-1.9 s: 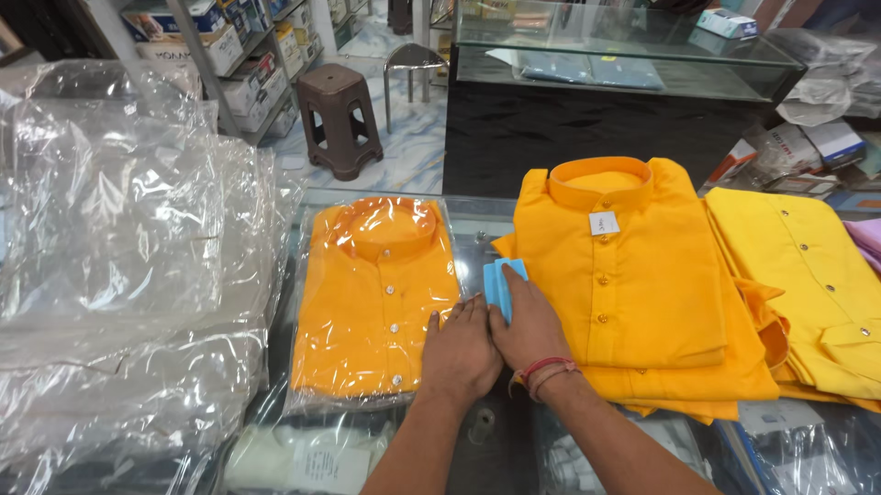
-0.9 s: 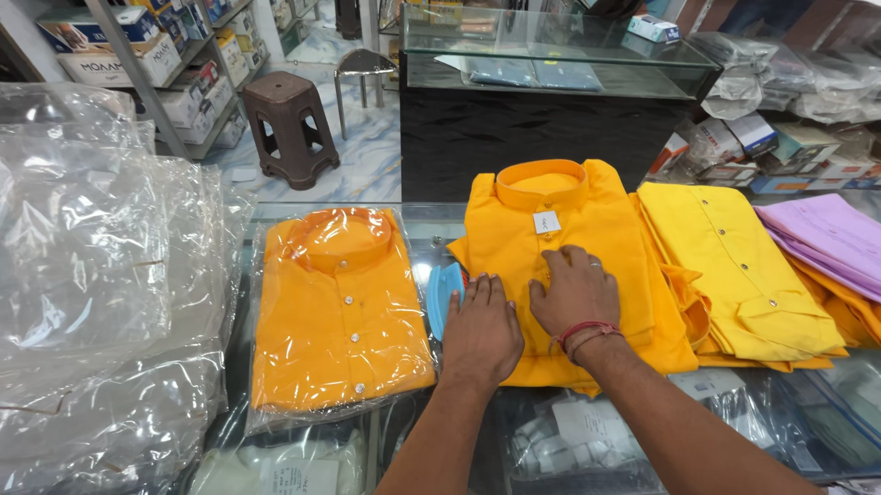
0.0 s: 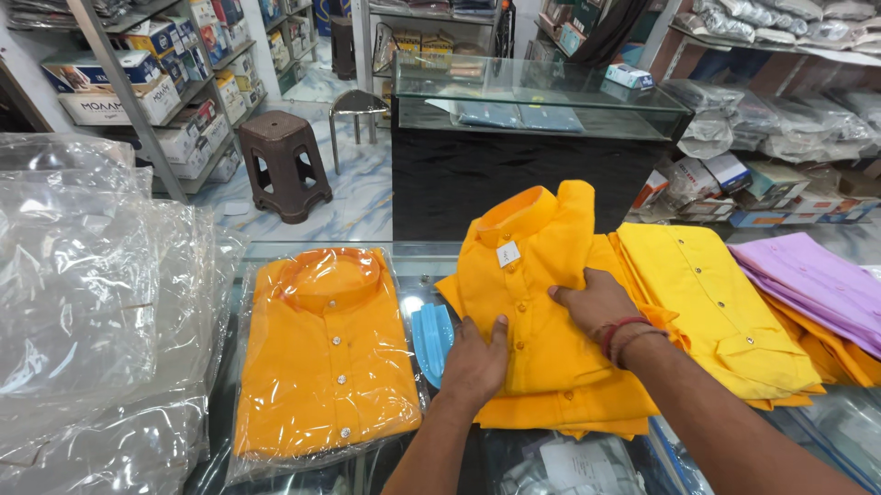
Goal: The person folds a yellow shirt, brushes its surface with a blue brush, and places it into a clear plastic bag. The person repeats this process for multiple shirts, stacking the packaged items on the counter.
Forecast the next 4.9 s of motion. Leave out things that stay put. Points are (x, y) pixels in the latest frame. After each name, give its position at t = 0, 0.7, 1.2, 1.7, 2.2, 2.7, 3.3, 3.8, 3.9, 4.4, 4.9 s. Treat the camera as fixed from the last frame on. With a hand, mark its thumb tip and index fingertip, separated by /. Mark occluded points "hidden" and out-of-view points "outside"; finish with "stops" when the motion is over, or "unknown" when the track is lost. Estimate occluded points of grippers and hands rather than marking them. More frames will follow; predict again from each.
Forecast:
blue brush with red bristles: (432, 341) (432, 341) (432, 341) (432, 341) (408, 322) (344, 321) (358, 306) (338, 322) (392, 288) (358, 296) (193, 337)
folded golden-yellow shirt with white tag: (534, 292) (534, 321) (429, 259) (343, 350) stops
left hand: (502, 319)/(463, 318) (481, 305)/(460, 290) (397, 261)/(334, 226) (310, 357)/(247, 334) (347, 357)/(320, 325) (348, 360)/(320, 325) (345, 362)/(318, 325) (345, 364)/(321, 325) (344, 364)/(320, 328) (334, 375)/(305, 348) (334, 382)/(287, 352)
right hand: (552, 289)/(568, 283) (565, 288)/(597, 284) (483, 247)/(498, 238) (407, 347)/(420, 306) (444, 345)/(457, 302) (395, 358)/(399, 295) (405, 348)/(391, 306) (402, 357)/(387, 322) (427, 323)/(427, 291) (410, 338)/(409, 299) (302, 371)/(272, 342)

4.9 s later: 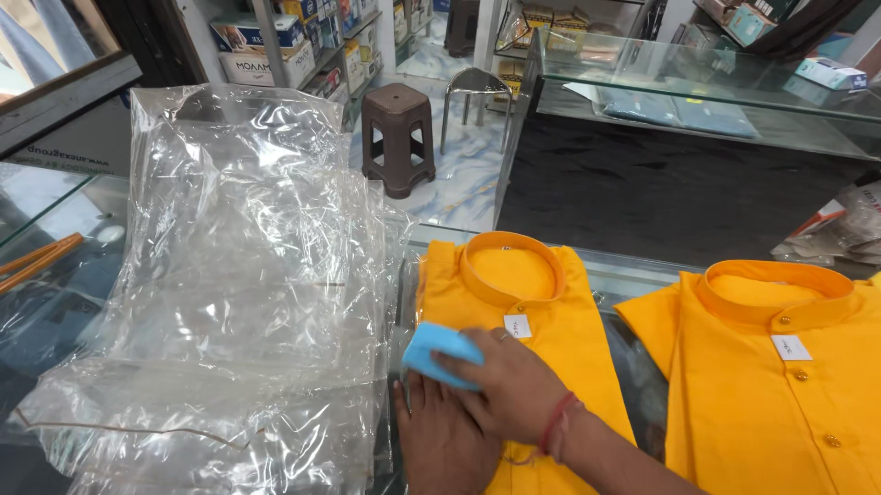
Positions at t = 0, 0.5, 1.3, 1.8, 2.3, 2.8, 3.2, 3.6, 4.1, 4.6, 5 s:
blue brush with red bristles: (443, 355) (472, 271) (617, 357) (563, 432) (518, 395) (575, 355) (514, 437) (547, 380) (655, 333) (571, 324) (458, 298)
left hand: (487, 395)/(438, 350) (481, 388)/(431, 349) (438, 382)/(424, 351) (437, 382)/(424, 351) (421, 373)/(415, 348) (418, 377)/(416, 353) (416, 372)/(419, 350) (431, 374)/(426, 355) (467, 384)/(435, 350) (435, 387)/(416, 348) (435, 398)/(399, 350)
right hand: (467, 380)/(442, 343) (474, 321)/(456, 282) (574, 378)/(570, 333) (552, 446)/(534, 394) (510, 406)/(490, 366) (552, 401)/(532, 351) (539, 441)/(506, 396) (553, 405)/(535, 358) (618, 366)/(626, 329) (562, 375)/(562, 331) (470, 341)/(458, 311)

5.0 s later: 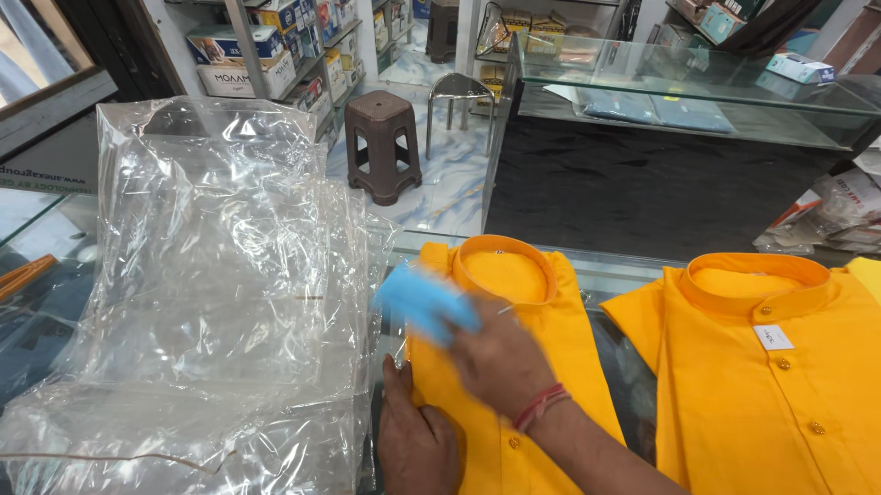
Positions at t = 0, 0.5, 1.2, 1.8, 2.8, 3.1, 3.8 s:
blue brush with red bristles: (427, 305) (483, 406) (551, 381) (637, 352) (685, 439) stops
folded golden-yellow shirt with white tag: (508, 371) (508, 371) (508, 371) (508, 371) (546, 334) (585, 311) (492, 355)
left hand: (423, 405)/(385, 358) (429, 397)/(408, 365) (422, 389)/(409, 358) (455, 384)/(408, 359) (522, 315)/(537, 315) (529, 324)/(530, 331) (466, 374)/(404, 344)
right hand: (455, 346)/(443, 316) (495, 465)/(494, 409) (566, 425)/(560, 375) (627, 381)/(644, 354) (511, 359)/(545, 283) (601, 291)/(603, 256) (556, 378)/(568, 359)

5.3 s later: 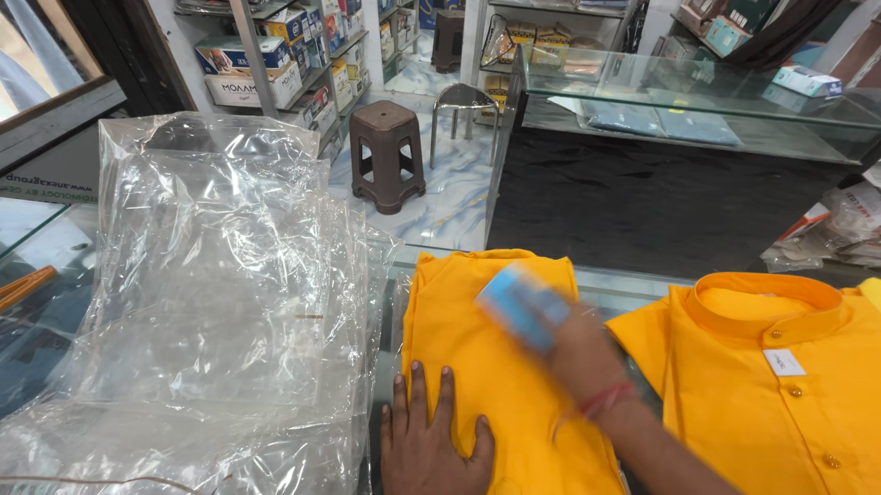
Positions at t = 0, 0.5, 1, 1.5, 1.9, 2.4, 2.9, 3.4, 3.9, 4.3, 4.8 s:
blue brush with red bristles: (523, 309) (544, 242) (544, 243) (547, 305) (554, 367) (526, 463) (536, 395) (518, 300) (478, 404) (522, 423) (553, 443)
left hand: (477, 421)/(440, 365) (482, 425)/(444, 368) (480, 424)/(442, 364) (476, 420)/(433, 363) (460, 412)/(432, 363) (448, 408)/(427, 368) (427, 433)/(415, 387) (424, 436)/(407, 395) (429, 433)/(413, 389) (433, 433)/(409, 395) (442, 431)/(415, 389)
right hand: (515, 328)/(520, 288) (535, 261)/(560, 221) (536, 259)/(566, 218) (539, 334)/(562, 288) (540, 387)/(558, 334) (524, 454)/(526, 383) (520, 402)/(527, 342) (480, 332)/(476, 278) (459, 404)/(436, 351) (515, 435)/(510, 376) (522, 457)/(514, 396)

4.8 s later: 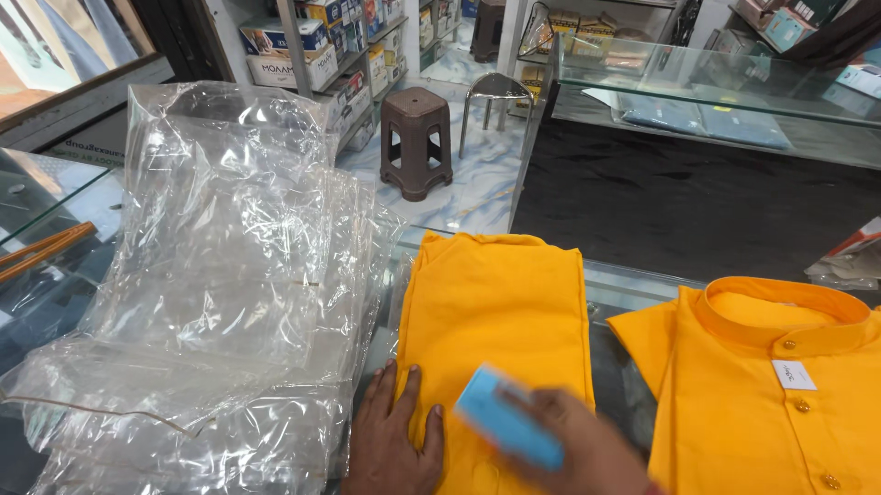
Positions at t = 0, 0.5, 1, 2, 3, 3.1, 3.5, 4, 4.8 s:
blue brush with red bristles: (508, 418) (547, 382) (543, 340) (422, 311) (559, 339) (559, 339) (571, 327) (512, 383) (499, 339)
left hand: (434, 412)/(411, 368) (435, 411)/(411, 369) (415, 415)/(410, 367) (423, 416)/(412, 372) (431, 412)/(412, 371) (432, 407)/(411, 367) (433, 408)/(411, 370) (439, 401)/(415, 364) (464, 388)/(450, 350)
right hand: (509, 445)/(507, 384) (542, 411)/(556, 352) (529, 378)/(539, 317) (441, 330)/(429, 281) (547, 377)/(561, 327) (544, 374)/(568, 321) (555, 358)/(591, 305) (504, 401)/(534, 344) (510, 382)/(521, 325)

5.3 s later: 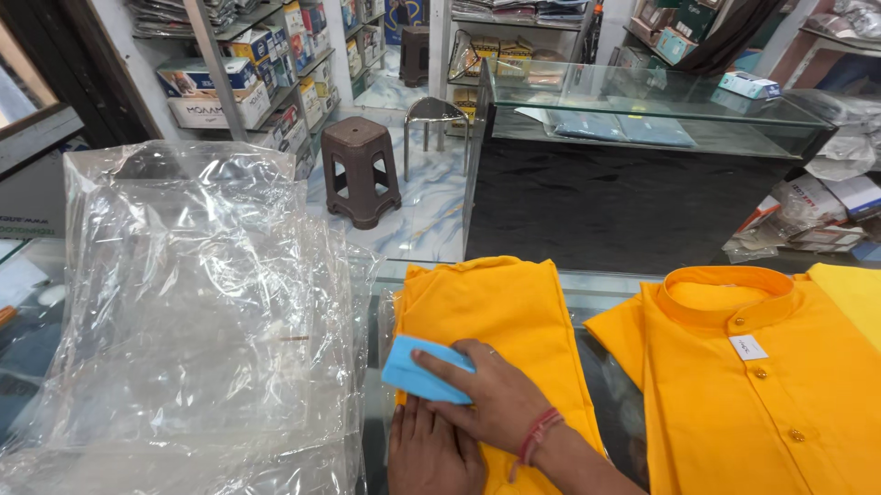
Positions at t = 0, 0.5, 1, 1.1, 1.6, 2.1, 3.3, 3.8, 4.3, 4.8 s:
blue brush with red bristles: (429, 370) (468, 398) (621, 373) (611, 371) (619, 387) stops
folded golden-yellow shirt with white tag: (493, 378) (493, 378) (493, 378) (493, 378) (493, 378) (503, 387) (540, 257) (513, 244) (476, 370) (488, 346)
left hand: (462, 419)/(438, 379) (462, 415)/(438, 371) (466, 416)/(437, 370) (482, 427)/(439, 372) (472, 423)/(409, 367) (407, 462)/(446, 400) (453, 255)/(453, 253) (437, 264)/(431, 266) (436, 391)/(395, 376) (460, 385)/(466, 375)
right hand: (448, 397)/(435, 346) (483, 414)/(487, 356) (602, 387)/(633, 338) (594, 394)/(631, 339) (549, 435)/(568, 369) (609, 409)/(588, 361) (569, 309)/(563, 299) (578, 253)/(571, 241) (516, 369)/(550, 313) (461, 355)/(475, 356)

